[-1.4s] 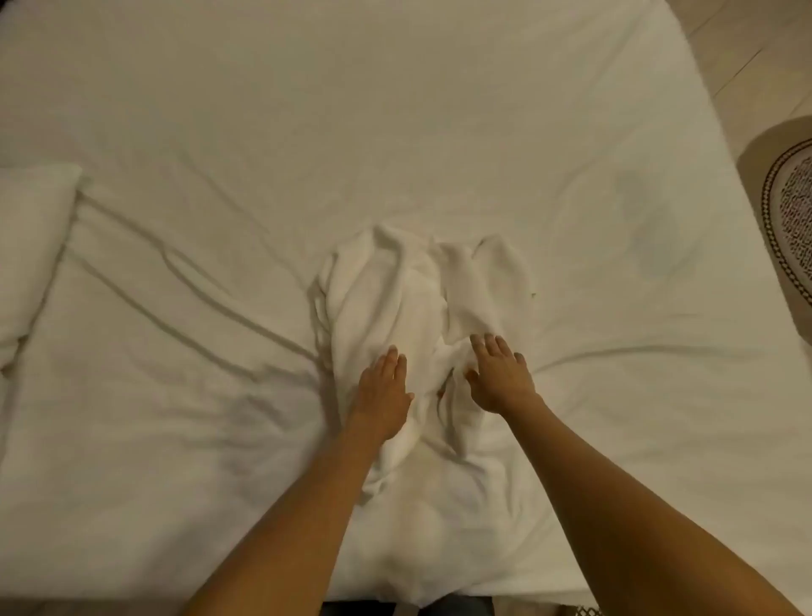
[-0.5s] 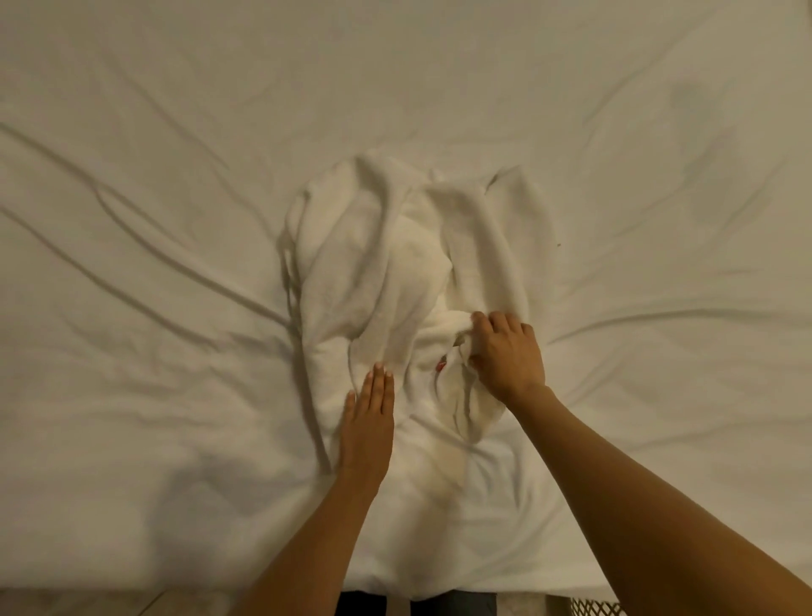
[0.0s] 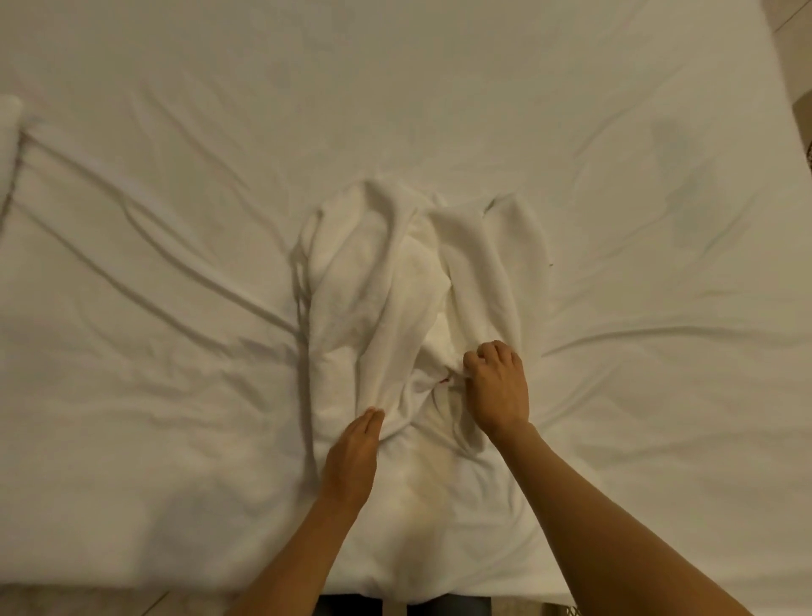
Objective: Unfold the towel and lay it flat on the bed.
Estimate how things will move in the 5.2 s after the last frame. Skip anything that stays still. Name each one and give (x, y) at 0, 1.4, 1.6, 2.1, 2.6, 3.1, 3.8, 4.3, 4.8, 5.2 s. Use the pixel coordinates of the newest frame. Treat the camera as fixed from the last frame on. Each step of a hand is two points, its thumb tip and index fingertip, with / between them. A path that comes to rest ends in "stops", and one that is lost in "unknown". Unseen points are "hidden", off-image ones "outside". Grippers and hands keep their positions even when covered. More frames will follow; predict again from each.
white towel: (416, 318) (419, 313) (421, 306) (424, 288) outside outside (433, 104) (420, 192) (418, 264) (425, 287)
left hand: (364, 474)/(376, 431) (276, 381)/(277, 339) (270, 356)/(287, 302) (299, 262)/(293, 250) unknown
right hand: (480, 388)/(473, 382) (547, 371)/(531, 341) (564, 353)/(544, 299) (532, 283)/(538, 266) unknown

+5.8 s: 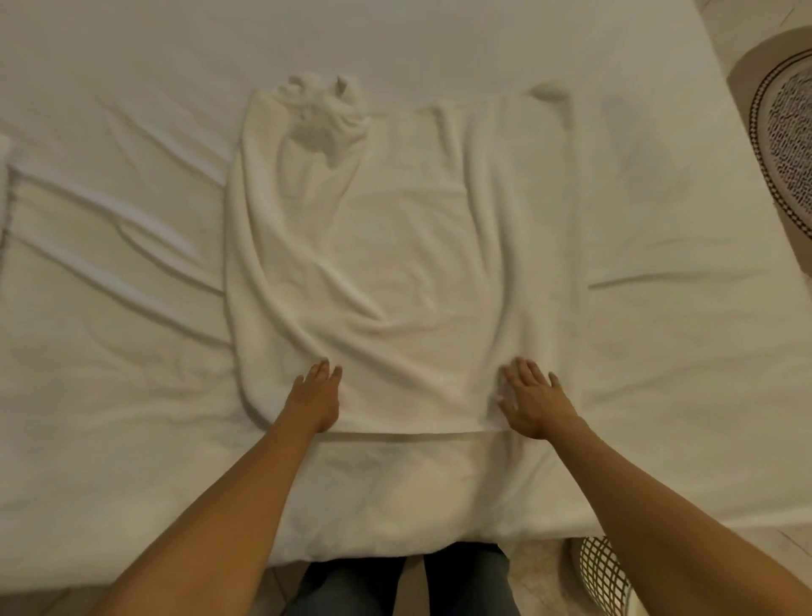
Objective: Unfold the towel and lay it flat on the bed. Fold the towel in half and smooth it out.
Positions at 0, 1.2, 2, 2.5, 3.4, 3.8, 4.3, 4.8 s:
white towel: (406, 260) (406, 260) (409, 240) (418, 237) (488, 244) (514, 266) (463, 259) (464, 258)
left hand: (332, 391)/(337, 358) (501, 293)/(493, 262) (541, 269)/(561, 236) (563, 290)/(555, 257) (628, 232)/(643, 226) (601, 187)/(615, 180) (548, 124)/(549, 121) (559, 136)/(549, 139)
right hand: (500, 396)/(506, 360) (565, 364)/(588, 342) (546, 358)/(557, 347) (598, 348)/(589, 355) (691, 357)/(700, 357) (654, 300)/(675, 286) (641, 309)/(663, 294) (639, 310)/(664, 294)

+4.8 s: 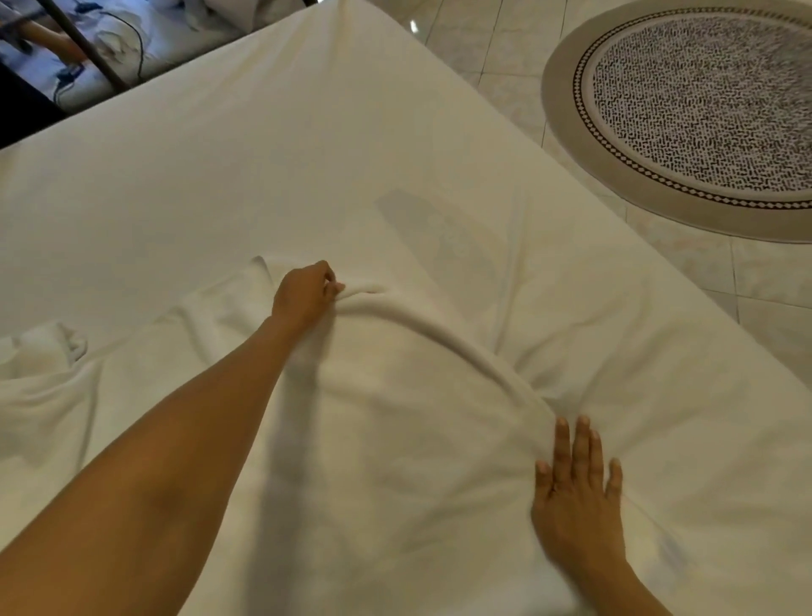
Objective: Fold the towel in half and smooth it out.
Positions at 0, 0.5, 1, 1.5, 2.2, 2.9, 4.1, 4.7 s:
white towel: (298, 476) (312, 485) (270, 517) (194, 594) outside outside outside outside
left hand: (335, 280)/(329, 285) (360, 288)/(368, 274) (313, 311)/(323, 299) (133, 386)/(148, 374) outside outside outside outside
right hand: (546, 465)/(567, 422) (556, 474)/(570, 439) (593, 499)/(581, 501) (423, 574)/(419, 564) outside outside outside outside

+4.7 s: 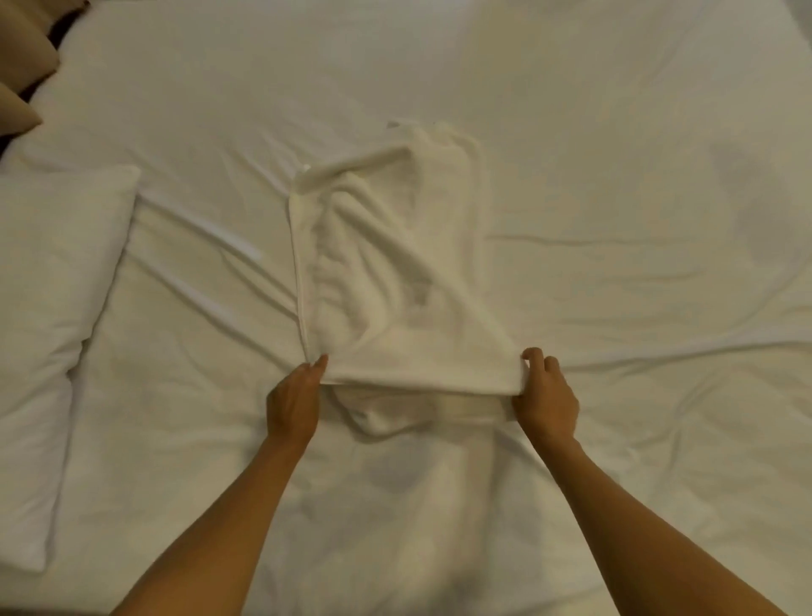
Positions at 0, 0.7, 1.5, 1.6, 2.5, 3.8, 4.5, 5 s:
white towel: (396, 286) (388, 296) (407, 304) (407, 304) (410, 286) (456, 236) (409, 32) (481, 165)
left hand: (301, 404)/(320, 371) (271, 437)/(303, 396) (451, 253)/(474, 235) (462, 241)/(488, 229) (460, 196)/(459, 203) (191, 20)/(207, 28) outside outside/(181, 2)
right hand: (527, 392)/(527, 362) (484, 451)/(485, 388) (456, 370)/(483, 373) (459, 369)/(484, 371) (463, 341)/(461, 348) (615, 122)/(682, 165) outside outside

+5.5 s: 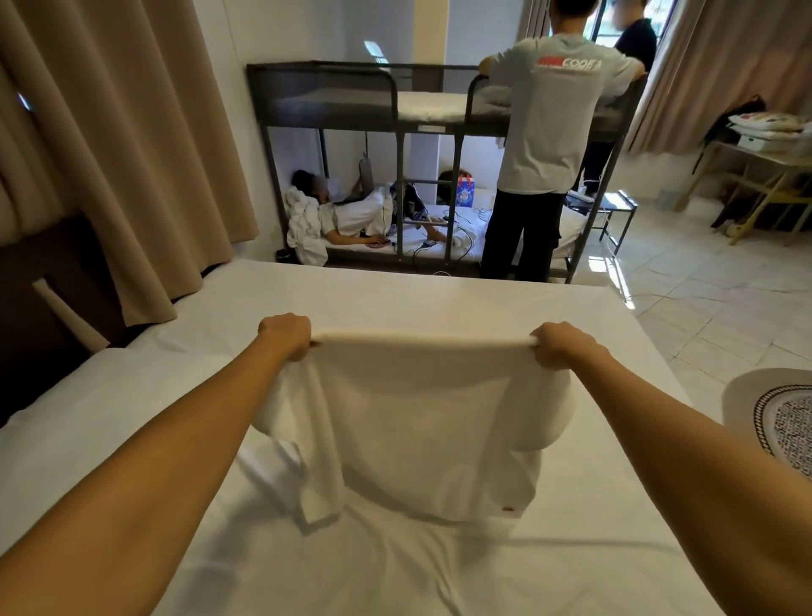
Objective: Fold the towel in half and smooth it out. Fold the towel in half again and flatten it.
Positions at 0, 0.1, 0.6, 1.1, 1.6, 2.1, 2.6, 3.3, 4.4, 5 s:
white towel: (419, 419) (419, 420) (426, 411) (438, 233) (429, 276) (422, 436) (422, 448) (423, 489) (427, 508) (428, 503)
left hand: (318, 340)/(300, 335) (317, 347)/(301, 345) (342, 347)/(335, 360) (364, 140)/(372, 144) (330, 234)/(328, 228) (296, 489)/(319, 468) (276, 540)/(308, 502) outside (337, 496)/(320, 473) (342, 500)/(321, 483)
right hand: (540, 352)/(535, 345) (541, 357)/(536, 348) (517, 353)/(516, 360) (526, 168)/(519, 155) (544, 267)/(533, 248) (542, 507)/(515, 487) (549, 553)/(517, 524) outside (503, 512)/(514, 494) (502, 496)/(526, 485)

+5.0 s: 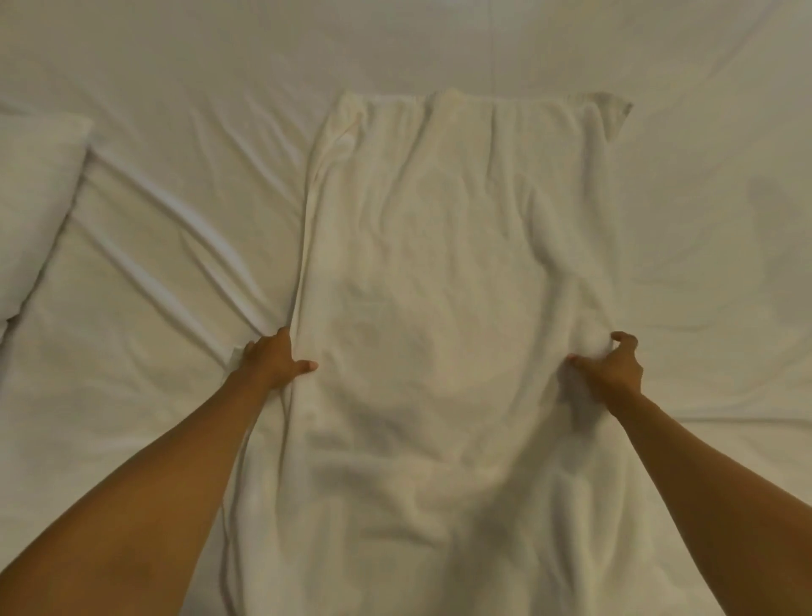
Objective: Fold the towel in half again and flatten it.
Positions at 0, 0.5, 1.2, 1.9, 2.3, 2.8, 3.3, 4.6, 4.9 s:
white towel: (450, 356) (446, 358) (445, 332) (452, 277) (450, 274) (452, 295) (456, 379) (435, 494) (432, 484)
left hand: (319, 363)/(286, 334) (286, 363)/(259, 362) (363, 229)/(346, 189) (367, 167)/(364, 111) (363, 170)/(343, 99) (396, 148)/(393, 134) (327, 243)/(330, 240) outside/(206, 572) outside/(313, 551)
right hand: (572, 356)/(611, 339) (580, 365)/(615, 347) (537, 252)/(559, 220) (566, 140)/(587, 92) (563, 142)/(587, 111) (562, 163)/(553, 171) (608, 284)/(591, 283) outside/(610, 599) outside/(538, 569)

